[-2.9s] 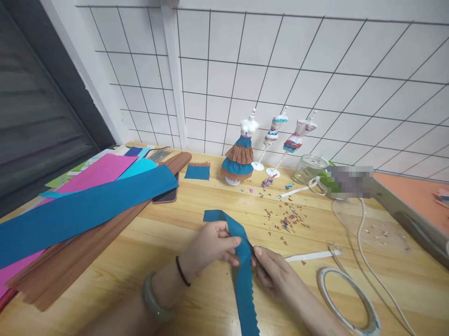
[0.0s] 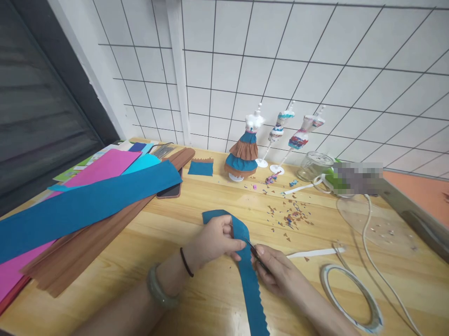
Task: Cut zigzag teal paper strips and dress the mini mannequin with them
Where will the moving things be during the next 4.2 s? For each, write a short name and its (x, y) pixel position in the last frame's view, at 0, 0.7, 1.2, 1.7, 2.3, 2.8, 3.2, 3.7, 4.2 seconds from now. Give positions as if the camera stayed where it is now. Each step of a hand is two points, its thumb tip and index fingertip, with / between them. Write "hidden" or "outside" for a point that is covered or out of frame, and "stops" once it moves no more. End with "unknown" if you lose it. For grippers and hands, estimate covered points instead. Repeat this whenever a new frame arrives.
narrow teal paper strip with zigzag edge: (245, 260) (245, 260) (249, 257) (253, 254) (255, 253) (256, 254) (252, 257) (244, 257) (244, 259)
small black and yellow thread snips: (257, 256) (257, 255) (257, 251) (259, 247) (260, 246) (261, 245) (266, 242) (258, 247) (258, 257)
left hand: (255, 245)/(246, 237) (254, 245)/(246, 238) (250, 236)/(246, 235) (253, 240)/(247, 235) (256, 242)/(254, 244) (255, 242)/(253, 241) (253, 239)/(252, 239) (252, 234)/(248, 235) (256, 248)/(248, 240)
right hand: (255, 245)/(258, 268) (255, 245)/(252, 266) (257, 242)/(264, 267) (259, 239)/(266, 265) (260, 237)/(267, 265) (263, 237)/(268, 267) (258, 241)/(257, 256) (259, 241)/(251, 257) (256, 244)/(253, 266)

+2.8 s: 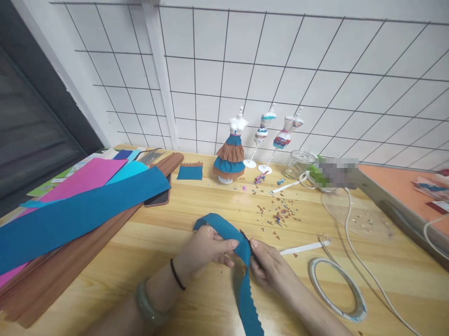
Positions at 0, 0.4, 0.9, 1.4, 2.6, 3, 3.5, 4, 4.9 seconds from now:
narrow teal paper strip with zigzag edge: (246, 256) (242, 259) (234, 260) (234, 263) (236, 263) (237, 262) (241, 260) (244, 260) (246, 260)
small black and yellow thread snips: (250, 246) (255, 242) (247, 249) (248, 259) (247, 258) (247, 257) (248, 254) (249, 252) (250, 248)
right hand: (251, 239)/(258, 268) (247, 243)/(247, 258) (248, 242)/(242, 260) (246, 246)/(244, 268) (247, 249)/(246, 273) (247, 247)/(248, 271) (247, 244)/(253, 272) (248, 242)/(252, 268) (250, 240)/(256, 268)

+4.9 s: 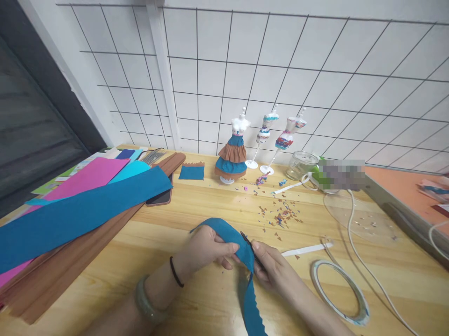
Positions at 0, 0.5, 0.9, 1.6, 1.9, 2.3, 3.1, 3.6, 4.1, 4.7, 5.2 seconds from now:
narrow teal paper strip with zigzag edge: (248, 260) (239, 261) (236, 262) (236, 265) (237, 266) (238, 265) (244, 265) (246, 263) (245, 263) (252, 262) (253, 262)
small black and yellow thread snips: (251, 248) (258, 248) (249, 243) (250, 260) (249, 259) (250, 259) (250, 254) (252, 253) (252, 252) (252, 248) (252, 245)
left hand: (244, 248)/(244, 248) (240, 238)/(240, 241) (239, 236)/(236, 234) (245, 251)/(240, 242) (245, 252)/(241, 244) (244, 252)/(241, 245) (245, 251)/(242, 246) (246, 250)/(240, 245) (244, 240)/(239, 245) (246, 251)/(244, 257) (246, 247)/(244, 253)
right hand: (251, 241)/(257, 269) (242, 253)/(251, 263) (247, 245)/(243, 258) (248, 247)/(246, 270) (248, 246)/(247, 271) (247, 247)/(247, 272) (249, 244)/(256, 270) (250, 242)/(257, 270) (252, 241)/(258, 269) (253, 238)/(255, 266) (253, 238)/(254, 263)

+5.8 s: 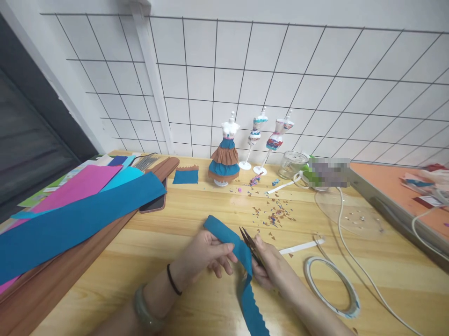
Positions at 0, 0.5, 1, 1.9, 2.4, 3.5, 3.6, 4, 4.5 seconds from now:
narrow teal paper strip with zigzag edge: (248, 265) (234, 273) (233, 273) (233, 278) (234, 277) (247, 269) (247, 269) (249, 268) (244, 267)
small black and yellow thread snips: (252, 246) (247, 255) (244, 258) (241, 265) (241, 263) (247, 251) (248, 250) (246, 245) (253, 245)
left hand: (239, 246)/(236, 254) (232, 237)/(231, 239) (237, 253)/(232, 232) (239, 260)/(235, 238) (238, 257)/(234, 238) (238, 249)/(235, 235) (240, 249)/(238, 239) (241, 249)/(241, 246) (238, 245)/(238, 243)
right hand: (251, 235)/(255, 268) (233, 257)/(235, 269) (242, 247)/(241, 271) (238, 252)/(242, 282) (238, 252)/(239, 281) (245, 244)/(244, 270) (245, 242)/(245, 268) (247, 240)/(244, 266) (254, 232)/(245, 252)

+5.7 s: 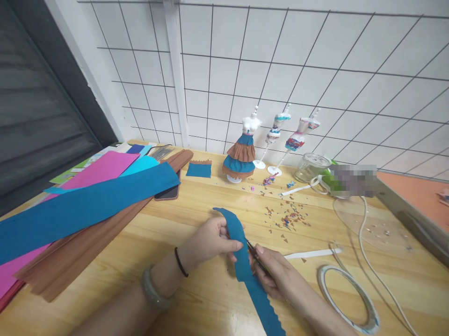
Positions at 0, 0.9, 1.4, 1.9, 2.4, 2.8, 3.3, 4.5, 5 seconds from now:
narrow teal paper strip with zigzag edge: (243, 267) (238, 269) (234, 282) (232, 289) (245, 270) (250, 266) (251, 266) (256, 266) (255, 266)
small black and yellow thread snips: (256, 257) (266, 275) (266, 289) (260, 294) (268, 256) (260, 258) (261, 262) (263, 255) (262, 254)
left hand: (251, 248)/(244, 241) (246, 249)/(244, 241) (251, 267)/(248, 261) (250, 277)/(245, 271) (246, 241)/(242, 238) (251, 244)/(254, 232) (253, 243)/(246, 230) stops
right hand: (256, 244)/(250, 268) (264, 259)/(264, 292) (260, 272)/(263, 310) (257, 284)/(264, 323) (267, 241)/(259, 265) (259, 248)/(262, 274) (257, 250)/(260, 276) (261, 251)/(255, 276) (260, 250)/(257, 274)

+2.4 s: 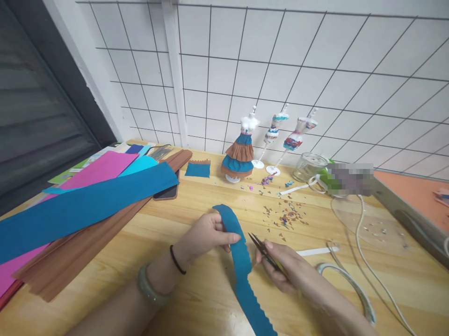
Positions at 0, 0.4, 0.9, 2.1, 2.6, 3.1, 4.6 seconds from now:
narrow teal paper strip with zigzag edge: (243, 268) (248, 264) (249, 264) (254, 264) (253, 265) (253, 263) (251, 260)
small black and yellow thread snips: (266, 255) (258, 257) (259, 260) (261, 253) (260, 253) (258, 249) (262, 245)
left hand: (244, 240)/(240, 236) (249, 242)/(252, 230) (250, 241)/(244, 229) (255, 244)/(246, 233) (253, 242)/(244, 231) (253, 240)/(240, 228) (245, 230)/(237, 222)
right hand: (264, 239)/(257, 263) (257, 246)/(260, 273) (255, 249)/(258, 274) (259, 249)/(252, 274) (258, 248)/(255, 272) (258, 248)/(255, 271) (259, 248)/(247, 254)

